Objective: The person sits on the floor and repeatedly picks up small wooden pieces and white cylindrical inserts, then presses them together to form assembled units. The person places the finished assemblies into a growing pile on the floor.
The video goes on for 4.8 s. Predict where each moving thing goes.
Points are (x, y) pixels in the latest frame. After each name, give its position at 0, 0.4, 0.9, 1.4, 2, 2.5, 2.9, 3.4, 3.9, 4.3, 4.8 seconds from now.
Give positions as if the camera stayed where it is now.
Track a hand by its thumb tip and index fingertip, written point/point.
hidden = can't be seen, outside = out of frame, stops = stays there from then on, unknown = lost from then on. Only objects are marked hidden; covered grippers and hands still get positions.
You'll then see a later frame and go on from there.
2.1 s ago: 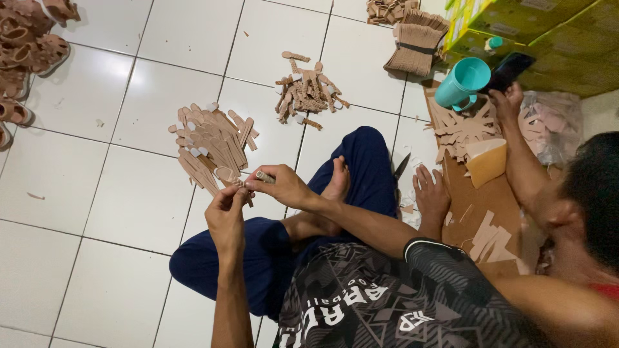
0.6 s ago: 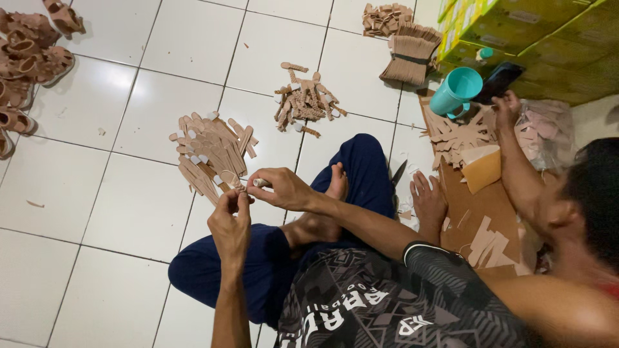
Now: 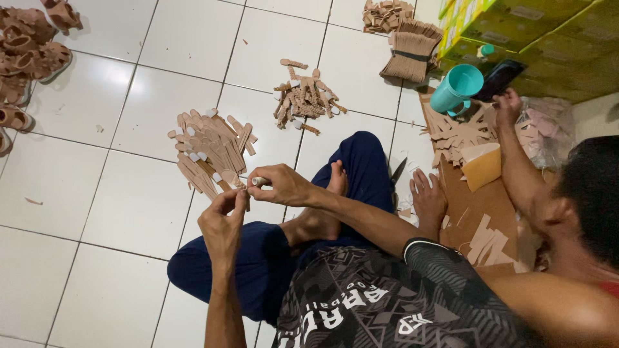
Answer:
tan braided strap: (238, 185) (247, 186) (258, 177) (245, 177) (247, 175) (250, 171) (248, 173) (247, 169) (255, 167) (247, 172) (248, 174)
small white tube: (259, 181) (260, 188) (281, 171) (275, 165) (277, 173) (269, 171) (276, 166) (275, 169) (272, 165) (275, 171) (272, 177)
left hand: (242, 193)/(241, 190) (248, 192)/(254, 189) (259, 188)/(261, 182) (253, 187)/(254, 181) (253, 188)/(251, 183) (251, 185)/(246, 182) (257, 183)/(255, 176) (252, 183)/(251, 178) (256, 185)/(256, 182) (251, 186)/(252, 181) (253, 186)/(260, 185)
right hand: (252, 193)/(253, 188) (258, 197)/(259, 185) (269, 179)/(267, 178) (260, 178)/(256, 171) (262, 184)/(259, 179) (257, 175)/(265, 187) (261, 175)/(260, 175) (263, 178)/(263, 177) (256, 172)/(254, 168) (260, 182)/(259, 181) (258, 182)/(262, 174)

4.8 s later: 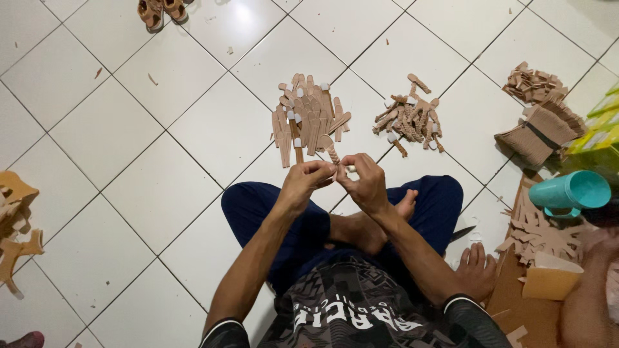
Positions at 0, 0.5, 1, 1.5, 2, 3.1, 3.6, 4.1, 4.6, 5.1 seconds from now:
tan braided strap: (333, 155) (331, 153) (344, 154) (328, 157) (329, 158) (333, 156) (329, 160) (332, 156) (345, 152) (328, 152)
left hand: (331, 167)/(335, 170) (330, 168)/(330, 155) (336, 175)/(336, 172) (330, 174)/(331, 170) (330, 174)/(327, 171) (332, 170)/(332, 166) (333, 173)/(331, 178) (334, 173)/(337, 176) (336, 179)/(339, 174) (329, 171)/(332, 166)

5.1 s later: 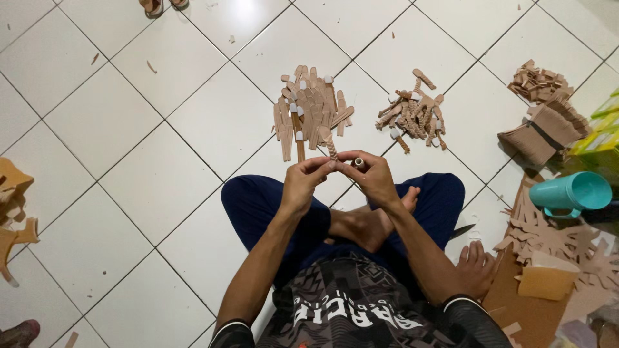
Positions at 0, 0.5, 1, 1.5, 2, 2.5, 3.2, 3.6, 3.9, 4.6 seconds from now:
tan braided strap: (331, 147) (330, 152) (316, 158) (313, 155) (325, 148) (336, 142) (330, 151) stops
small white tube: (359, 162) (357, 167) (338, 162) (344, 163) (354, 163) (354, 159) (361, 166) stops
left hand: (331, 166)/(334, 161) (331, 170)/(330, 165) (321, 167)/(314, 163) (317, 167)/(318, 165) (330, 167)/(328, 160) (336, 165)/(332, 157) (335, 170)/(335, 166) (334, 173)/(335, 167) (332, 173)/(331, 169) (332, 169)/(334, 167)
right hand: (339, 165)/(338, 157) (340, 169)/(336, 162) (327, 160)/(329, 172) (329, 162)/(327, 153) (335, 168)/(334, 165) (341, 162)/(337, 160) (345, 168)/(341, 162) (343, 169)/(342, 164) stops

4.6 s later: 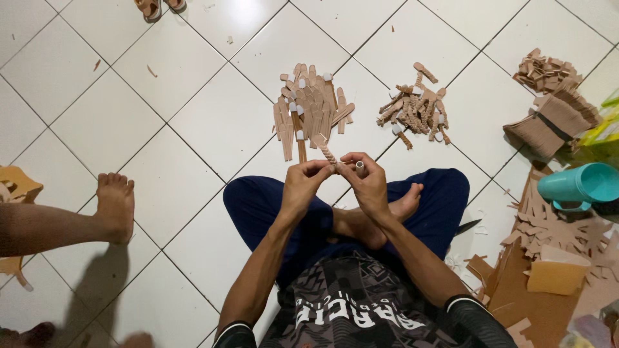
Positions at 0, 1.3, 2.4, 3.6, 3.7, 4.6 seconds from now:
tan braided strap: (327, 153) (328, 152) (360, 189) (330, 166) (330, 165) (359, 179)
small white tube: (360, 166) (358, 161) (392, 152) (373, 183) (375, 182) (370, 174)
left hand: (332, 168)/(334, 166) (337, 164)/(336, 163) (365, 201)/(368, 196) (325, 155)/(331, 151) (326, 153)/(332, 150) (360, 185)/(359, 178)
right hand: (341, 167)/(342, 161) (343, 162)/(343, 163) (392, 148)/(388, 168) (357, 179)/(358, 173) (360, 179)/(362, 174) (356, 169)/(356, 164)

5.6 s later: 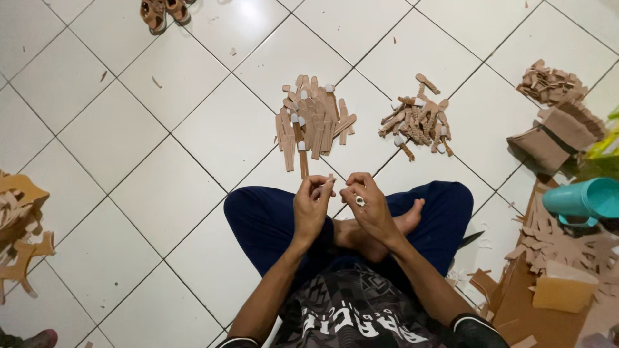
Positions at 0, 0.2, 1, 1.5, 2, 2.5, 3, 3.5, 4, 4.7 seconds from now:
tan braided strap: (327, 187) (362, 244) (341, 182) (332, 196) (329, 170) (326, 166) (298, 170) (348, 171) (351, 174) (394, 109)
small white tube: (360, 200) (359, 186) (351, 180) (336, 198) (353, 192) (389, 193) (359, 226) (383, 155) (376, 161) (390, 181)
left hand: (331, 182)/(329, 181) (357, 244)/(368, 209) (343, 189)/(339, 156) (344, 199)/(334, 156) (329, 172)/(314, 149) (327, 169)/(318, 169) (297, 159)/(288, 153) (334, 177)/(328, 173) (341, 187)/(341, 182) (309, 196)/(307, 191)
right hand: (345, 198)/(347, 200) (345, 186)/(366, 195) (345, 187)/(345, 163) (339, 204)/(332, 192) (354, 193)/(347, 189) (387, 187)/(369, 187) (337, 221)/(336, 225) (373, 153)/(363, 147) (360, 160)/(358, 165) (370, 170)/(376, 180)

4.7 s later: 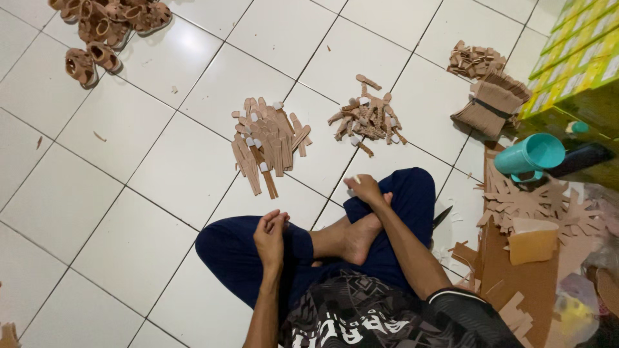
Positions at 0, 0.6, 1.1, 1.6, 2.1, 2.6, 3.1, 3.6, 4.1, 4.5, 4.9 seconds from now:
small white tube: (357, 180) (335, 198) (330, 193) (327, 199) (334, 201) (334, 199) (335, 201) (336, 202) (333, 203) (336, 199) (337, 199)
flat tan slit strap with white tab: (268, 180) (263, 176) (283, 196) (310, 213) (313, 214) (317, 215) (313, 211) (313, 214) (314, 208) stops
left hand: (282, 214)/(280, 209) (277, 170)/(260, 164) (288, 182)/(287, 177) (311, 208)/(308, 197) (312, 208)/(309, 206) (313, 207)/(314, 209) (310, 206)/(312, 204) (311, 207)/(311, 205) (311, 208)/(310, 203) (315, 209)/(311, 204) (314, 210)/(315, 208)
right hand: (335, 174)/(344, 182) (319, 202)/(340, 167) (310, 192)/(319, 180) (312, 198)/(312, 198) (321, 206)/(319, 205) stops

